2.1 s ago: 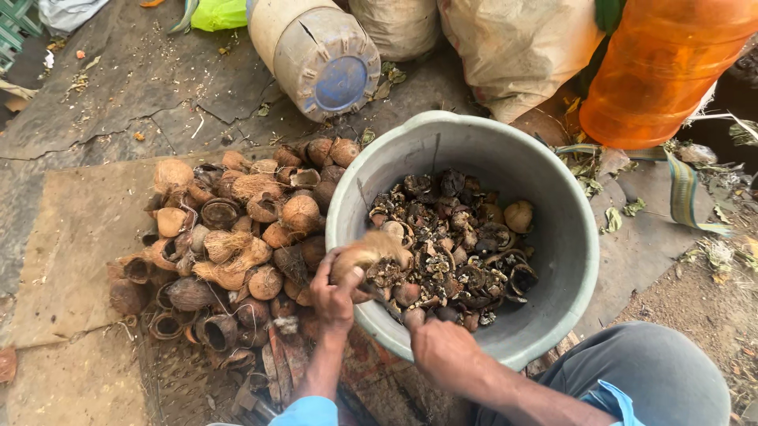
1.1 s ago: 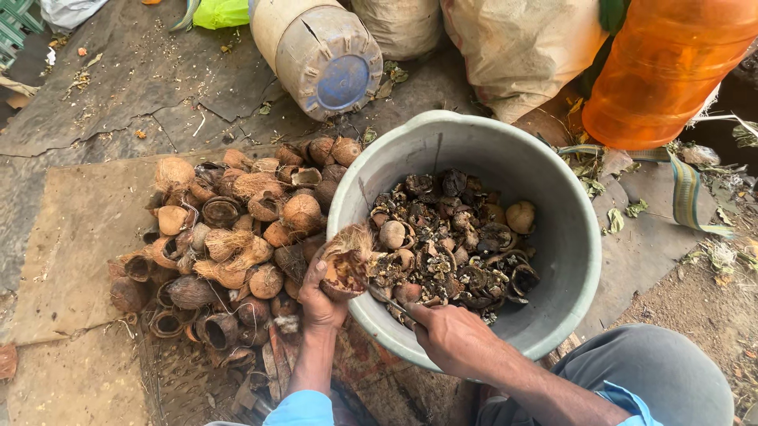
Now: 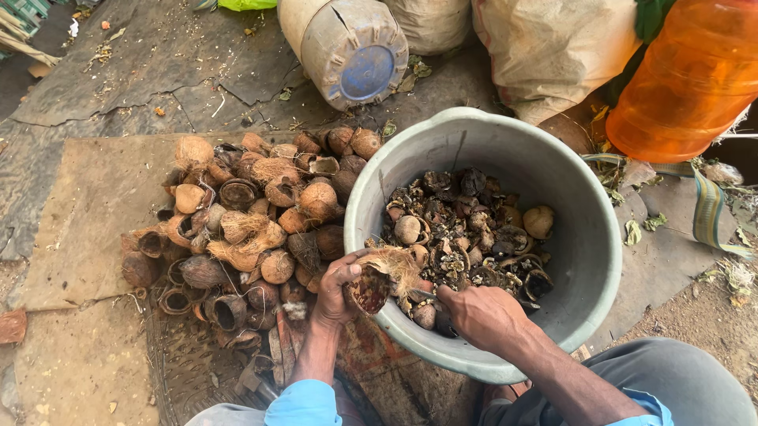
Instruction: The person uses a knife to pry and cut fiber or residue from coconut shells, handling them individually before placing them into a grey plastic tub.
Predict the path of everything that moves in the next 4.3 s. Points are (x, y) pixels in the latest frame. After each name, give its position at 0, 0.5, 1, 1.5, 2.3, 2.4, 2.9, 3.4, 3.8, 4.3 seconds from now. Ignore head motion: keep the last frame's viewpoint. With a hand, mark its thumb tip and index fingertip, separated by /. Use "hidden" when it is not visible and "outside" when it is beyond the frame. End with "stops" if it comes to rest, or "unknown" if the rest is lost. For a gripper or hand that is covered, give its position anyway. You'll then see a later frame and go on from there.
coconut shell with long fiber tuft: (379, 279) (379, 272) (377, 281) (385, 272) (386, 276) (385, 276) (392, 259) (414, 252) (343, 266) outside
knife with black handle: (429, 295) (420, 299) (420, 309) (420, 304) (421, 304) (432, 301) hidden hidden hidden hidden
left hand: (355, 269)/(377, 252) (357, 268)/(368, 242) (356, 278)/(375, 250) (363, 270)/(373, 246) (364, 275)/(380, 248) (364, 276)/(378, 248) (390, 271)/(375, 240) (436, 273)/(394, 231) (305, 261)/(329, 238) outside
right hand: (443, 304)/(458, 308) (441, 311)/(456, 319) (433, 313)/(438, 333) (436, 312)/(449, 314) (435, 310)/(452, 316) (437, 307)/(454, 310) (469, 302)/(482, 313) (502, 308)/(507, 322) (495, 303)/(497, 308) (474, 309)/(480, 299)

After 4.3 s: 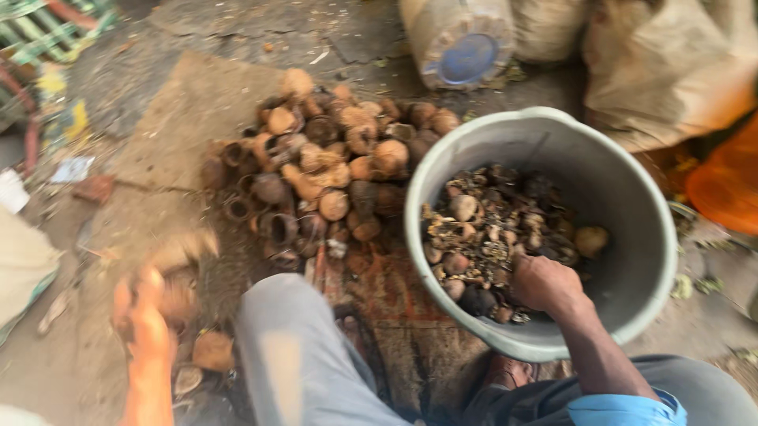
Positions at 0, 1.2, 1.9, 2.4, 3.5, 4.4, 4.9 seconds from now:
dark open coconut shell: (278, 228) (267, 215) (345, 196) (446, 204) (426, 211) (426, 213) (435, 220)
knife with black handle: hidden (494, 265) (437, 210) (490, 177) (460, 269) stops
left hand: (121, 275)/(137, 257) (261, 220)/(265, 228) (327, 196)/(317, 191) (425, 185)/(443, 197) (406, 194)/(435, 178) (407, 194)/(434, 179) (422, 208)/(434, 192)
right hand: (515, 275)/(521, 271) (494, 277)/(502, 263) (421, 241)/(429, 238) (455, 211)/(464, 196) (488, 304)/(466, 269) (484, 305)/(467, 271) (479, 298)/(465, 273)

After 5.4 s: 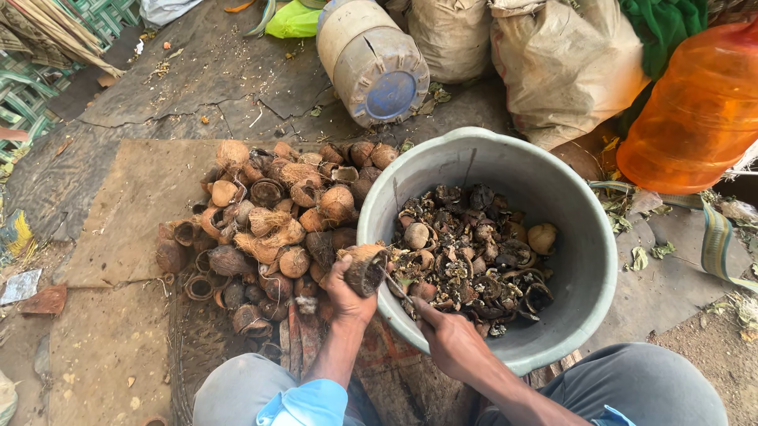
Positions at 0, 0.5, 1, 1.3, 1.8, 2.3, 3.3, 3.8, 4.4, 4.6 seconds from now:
knife with black handle: (405, 298) (400, 318) (410, 300) (410, 309) (402, 310) (403, 313) (403, 302) (403, 307) (406, 304) (401, 301)
left hand: (348, 259)/(362, 246) (360, 268)/(368, 255) (355, 250)/(367, 248) (368, 260)/(375, 247) (363, 257)/(364, 257) (351, 257)/(364, 252) (356, 252)/(370, 248) (353, 256)/(365, 248) (363, 255)/(369, 255) (355, 253)/(364, 250)
right hand: (422, 321)/(416, 295) (414, 334)/(405, 314) (431, 324)/(420, 299) (418, 321)/(411, 304) (434, 331)/(411, 303) (442, 339)/(419, 313) (436, 325)/(415, 299) (403, 320)/(399, 297) (439, 333)/(421, 303) (428, 328)/(411, 294)

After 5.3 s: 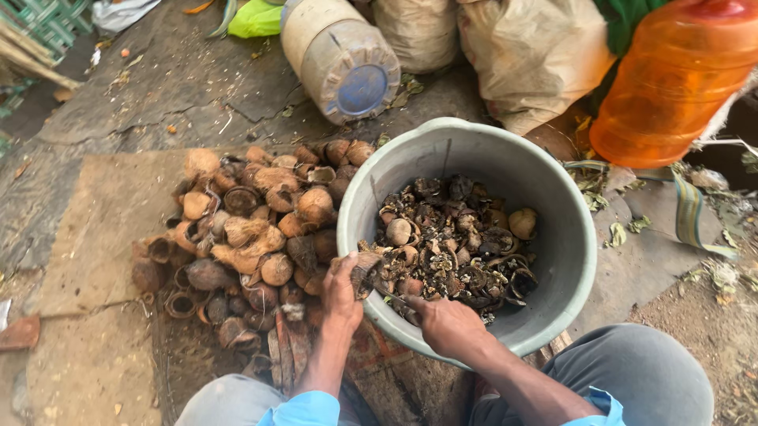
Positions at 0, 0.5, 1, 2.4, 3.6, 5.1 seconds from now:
dark open coconut shell: (365, 272) (360, 279) (359, 278) (363, 271) (353, 258) hidden
knife with black handle: (399, 301) (404, 301) (393, 286) (397, 309) (395, 296) (403, 291)
left hand: (354, 259)/(353, 257) (344, 259)/(355, 266) (339, 255)/(353, 269) (349, 251)/(363, 262) (357, 253)/(347, 248) outside
right hand: (419, 315)/(410, 300) (419, 309)/(414, 307) (419, 307)/(410, 281) (409, 318)/(400, 306) (406, 315)/(405, 312) (401, 310)/(408, 301)

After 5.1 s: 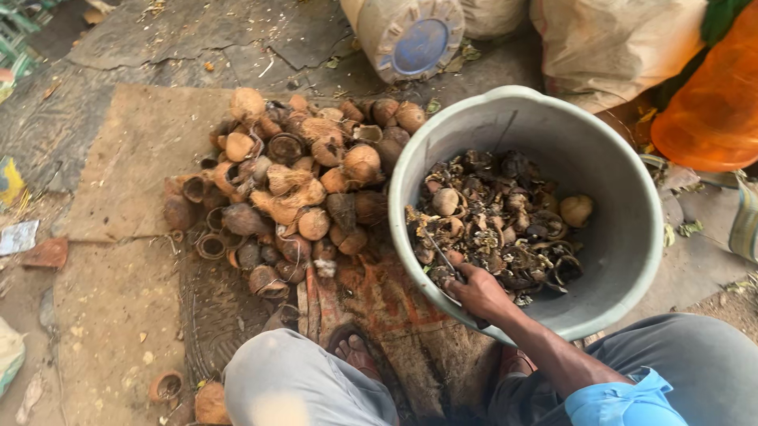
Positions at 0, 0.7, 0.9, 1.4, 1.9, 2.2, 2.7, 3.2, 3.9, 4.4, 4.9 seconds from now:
round tan coconut shell: (313, 224) (313, 224) (310, 222) (304, 219) (359, 244) (376, 249) (382, 253) (387, 254) (407, 253) (402, 251) (424, 252)
knife with black handle: (450, 264) (468, 260) (451, 257) (445, 255) (455, 266) (439, 291) (436, 294) (438, 297) (440, 293) (446, 290) (463, 288)
left hand: (179, 377)/(197, 378) (313, 216)/(306, 212) (321, 228)/(321, 209) (314, 227)/(292, 222) (319, 234)/(359, 217) (347, 239)/(371, 218) (358, 242)/(376, 223) (365, 240)/(385, 224) (386, 234)/(404, 228) (382, 232)/(397, 224) (413, 238)/(425, 228)
right hand: (447, 282)/(451, 275) (464, 279)/(475, 260) (459, 286)/(465, 263) (454, 279)/(455, 259) (464, 286)/(460, 272) (475, 325)/(453, 290) (473, 324)/(448, 294) (474, 324)/(451, 296) (473, 320)/(451, 295) (468, 309)/(451, 287) (483, 299)/(462, 278)

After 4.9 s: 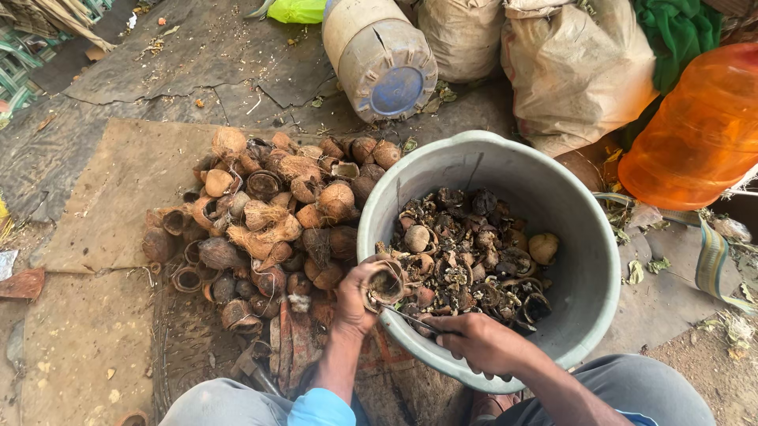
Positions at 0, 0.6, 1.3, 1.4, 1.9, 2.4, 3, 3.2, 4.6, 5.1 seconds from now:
round tan coconut shell: (384, 285) (373, 276) (362, 278) (364, 279) (368, 278) (376, 282) (380, 280) (377, 279) (392, 283) (394, 274)
knife with black handle: (420, 323) (420, 304) (410, 328) (411, 329) (412, 328) (413, 332) (406, 333) (401, 321) (414, 339) (416, 325)
left hand: (372, 271)/(386, 260) (343, 262)/(367, 247) (334, 265)/(357, 249) (337, 266)/(359, 250) (340, 263)/(364, 249) (353, 266)/(375, 254) (362, 263)/(377, 259) (355, 265)/(366, 259) (373, 267)/(395, 258) (389, 265)/(403, 262)
right hand: (439, 335)/(420, 313) (433, 320)/(426, 302) (442, 354)/(422, 328) (440, 354)/(419, 327) (441, 353)/(422, 326) (439, 354)/(422, 330) (426, 359)/(410, 334) (414, 344)/(403, 330) (433, 367)/(417, 341) (426, 343)/(417, 327)

